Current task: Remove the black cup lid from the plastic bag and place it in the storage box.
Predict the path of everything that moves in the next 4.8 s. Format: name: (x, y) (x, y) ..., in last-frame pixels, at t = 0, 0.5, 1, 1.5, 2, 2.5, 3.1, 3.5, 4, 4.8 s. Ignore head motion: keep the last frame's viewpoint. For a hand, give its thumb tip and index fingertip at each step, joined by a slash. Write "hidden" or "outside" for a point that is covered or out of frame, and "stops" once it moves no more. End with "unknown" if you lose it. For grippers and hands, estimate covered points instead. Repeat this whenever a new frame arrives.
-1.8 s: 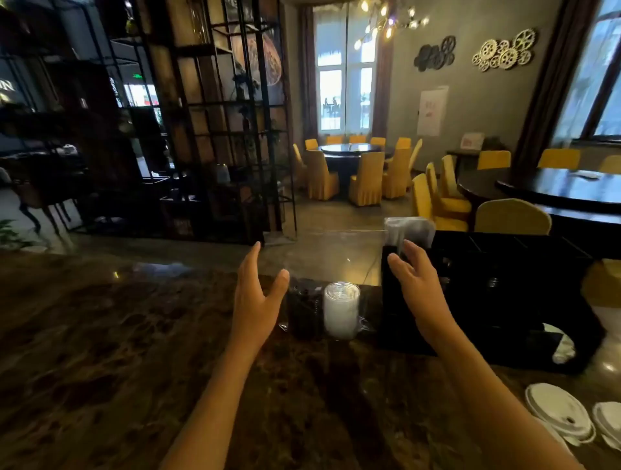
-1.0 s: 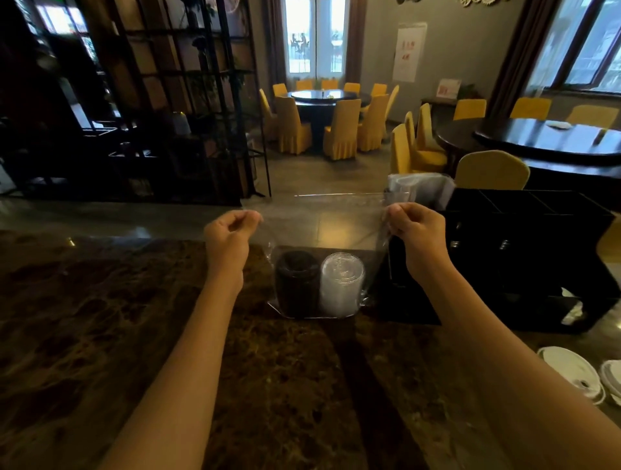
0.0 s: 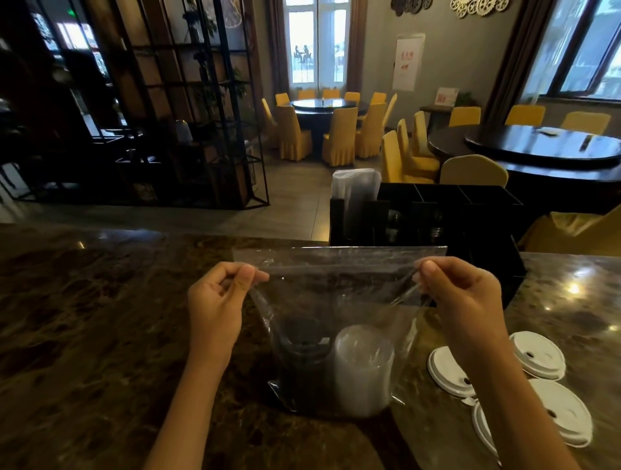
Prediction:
clear plastic zip bag: (338, 328) (339, 330) (333, 331) (334, 328) (332, 323) (332, 313) (332, 315) (358, 307) (359, 312) (345, 310)
stack of black cup lids: (304, 363) (302, 363) (300, 363) (298, 359) (298, 355) (296, 362) (296, 362) (302, 363) (302, 365) (278, 357)
left hand: (249, 264)/(258, 267) (257, 277)/(270, 277) (263, 280)/(267, 273) (256, 262)/(261, 261) (254, 250)/(260, 251) (254, 220)/(261, 218) (265, 219)/(269, 216) (221, 249)/(235, 244) (265, 371)/(263, 368) (254, 368)/(267, 360)
right hand: (426, 266)/(413, 264) (428, 276)/(419, 269) (419, 283)/(414, 270) (428, 260)/(418, 268) (433, 240)/(415, 246) (460, 207)/(452, 206) (326, 317)/(313, 320) (307, 330)/(319, 326) (295, 352)/(299, 350) (266, 342)/(270, 346)

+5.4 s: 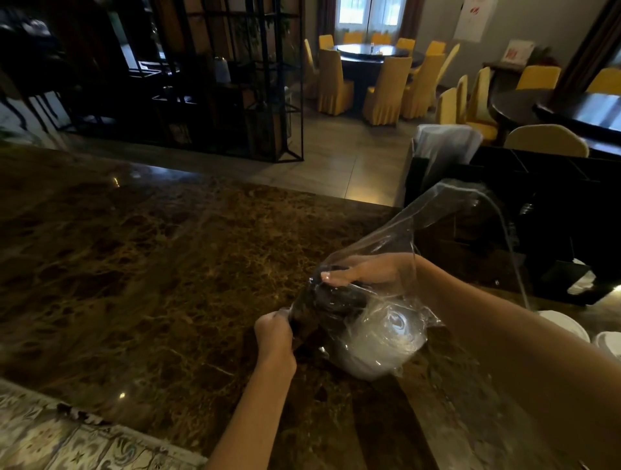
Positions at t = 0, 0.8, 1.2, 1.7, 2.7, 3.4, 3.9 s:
clear plastic zip bag: (398, 281) (329, 246) (304, 249) (272, 228) stops
stack of black cup lids: (332, 302) (280, 243) (273, 207) (267, 107) (459, 176) (436, 211) (432, 219)
left hand: (292, 315)/(302, 311) (237, 290)/(241, 289) (221, 206)/(206, 189) (264, 102)/(236, 58) (453, 154)/(445, 141) (432, 196)/(415, 180) (426, 203)/(404, 186)
right hand: (321, 278)/(317, 286) (277, 208)/(288, 233) (266, 174)/(283, 202) (341, 98)/(302, 128) (442, 241)/(447, 227) (414, 245)/(421, 240) (415, 263)/(414, 258)

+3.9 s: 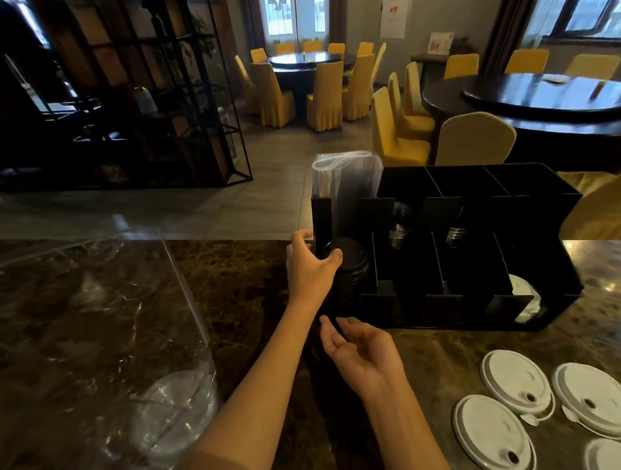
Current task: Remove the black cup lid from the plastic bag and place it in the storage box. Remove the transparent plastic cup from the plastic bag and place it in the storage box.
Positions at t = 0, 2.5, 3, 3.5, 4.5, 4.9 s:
clear plastic zip bag: (116, 349) (300, 375) (241, 375) (207, 362) (200, 345) (200, 345)
stack of transparent plastic cup lids: (175, 415) hidden (239, 396) (324, 369) (416, 261) (414, 253)
left hand: (339, 249)/(313, 231) (141, 392)/(153, 401) (84, 392)/(97, 399) (61, 391)/(37, 378) (410, 233)/(409, 221) (397, 223)/(402, 226)

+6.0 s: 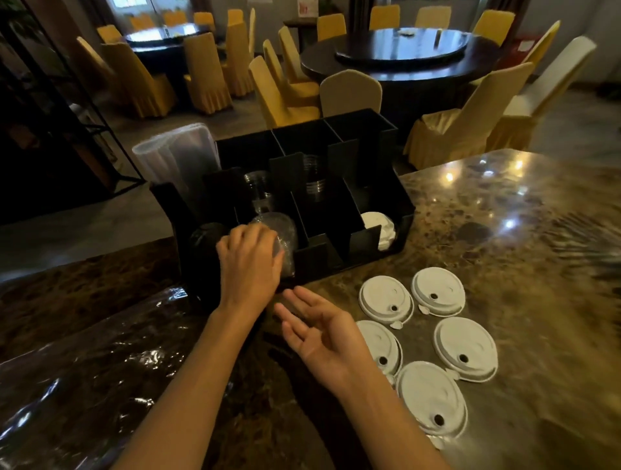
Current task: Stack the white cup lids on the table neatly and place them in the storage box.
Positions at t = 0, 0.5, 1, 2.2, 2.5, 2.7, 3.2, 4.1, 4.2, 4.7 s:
white cup lid: (376, 349) (373, 350) (365, 327) (438, 407) (435, 405) (438, 393) (469, 342) (447, 284) stops
white cup lid: (385, 299) (385, 299) (385, 299) (438, 413) (435, 411) (438, 398) (468, 346) (445, 288) (444, 287) (448, 291)
white cup lid: (438, 291) (438, 291) (438, 291) (438, 291) (438, 291) (438, 291) (438, 291) (438, 291) (441, 297) (446, 302)
white cup lid: (466, 348) (466, 348) (466, 348) (466, 348) (466, 348) (466, 348) (466, 348) (462, 294) stops
white cup lid: (431, 397) (431, 397) (431, 397) (431, 397) (453, 421) (458, 408) (484, 352) (457, 292) stops
left hand: (278, 253)/(272, 237) (379, 376)/(362, 318) (376, 354)/(364, 302) (435, 445)/(446, 392) (432, 443)/(445, 395) (436, 431)/(449, 381) (457, 370)/(480, 331) (440, 310)/(452, 275) (439, 311)/(452, 276) (446, 314)/(453, 279)
right hand: (298, 313)/(288, 292) (527, 373)/(507, 353) (506, 413)/(515, 378) (504, 410)/(512, 373) stops

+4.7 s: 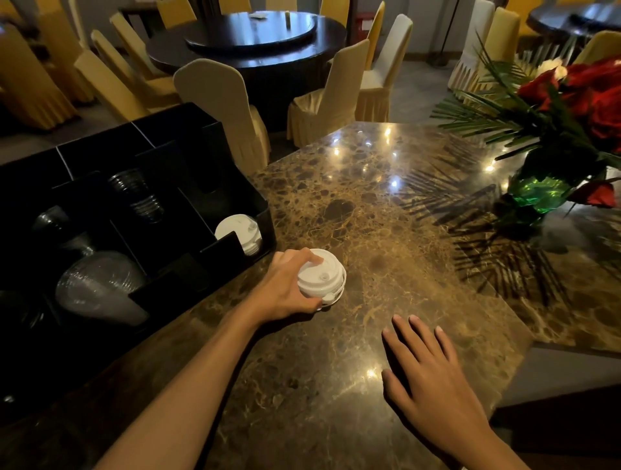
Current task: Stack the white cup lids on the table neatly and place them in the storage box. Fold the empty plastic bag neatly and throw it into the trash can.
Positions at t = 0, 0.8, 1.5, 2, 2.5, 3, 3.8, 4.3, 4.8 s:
white cup lid: (319, 272) (251, 292) (226, 223) (229, 188) (240, 211) (241, 221) (235, 223) stops
white cup lid: (321, 276) (255, 293) (224, 218) (228, 184) (239, 208) hidden hidden hidden hidden
white cup lid: (324, 286) (271, 290) (231, 210) (235, 180) (244, 206) hidden hidden hidden hidden
white cup lid: (323, 283) (269, 290) (233, 214) (235, 183) (245, 208) hidden hidden hidden hidden
white cup lid: (322, 279) (253, 294) (218, 212) (227, 180) (238, 205) hidden hidden hidden hidden
left hand: (322, 301)/(322, 264) (262, 296)/(253, 277) (241, 231)/(204, 201) (227, 196)/(221, 170) (236, 214)/(232, 212) (236, 219)/(236, 229) (236, 232)/(228, 210) outside outside
right hand: (385, 371)/(386, 334) (273, 302)/(276, 252) (243, 247)/(214, 242) (230, 204)/(210, 194) (241, 224)/(221, 221) (245, 269)/(246, 241) (244, 273)/(233, 253) (80, 380)/(54, 380) (88, 436)/(77, 437)

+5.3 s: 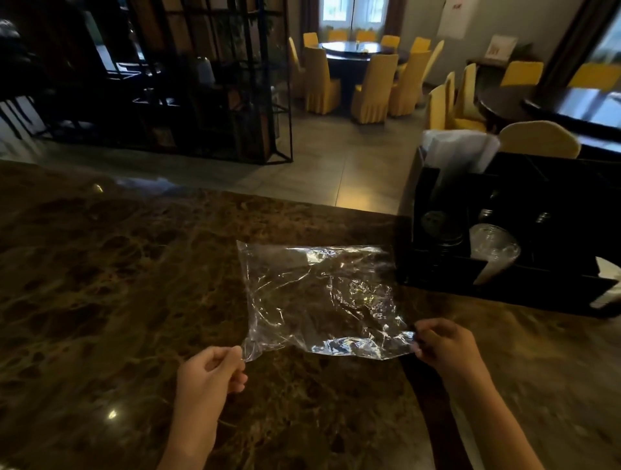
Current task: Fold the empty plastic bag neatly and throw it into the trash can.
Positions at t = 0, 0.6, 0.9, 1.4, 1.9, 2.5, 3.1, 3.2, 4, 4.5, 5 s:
clear plastic zip bag: (325, 302) (314, 359) (322, 392) (332, 387) (347, 387) (357, 381) (392, 375) (402, 372) (373, 366) (359, 366) (388, 336)
left hand: (236, 352)/(241, 356) (186, 405)/(185, 391) (175, 401)/(186, 400) (256, 274)/(258, 289) (281, 296)/(272, 286) (268, 284)/(277, 293) (282, 293)/(286, 307) (275, 308)/(279, 326) (270, 340)/(279, 336) (247, 338)/(247, 331) (274, 364)/(266, 350)
right hand: (420, 331)/(414, 329) (433, 434)/(425, 375) (445, 379)/(446, 351) (429, 336)/(422, 313) (441, 323)/(437, 311) (455, 323)/(452, 312) (489, 328)/(487, 319) (502, 333)/(499, 327) (329, 259)/(331, 266) (341, 258)/(342, 267) (341, 292)/(335, 281)

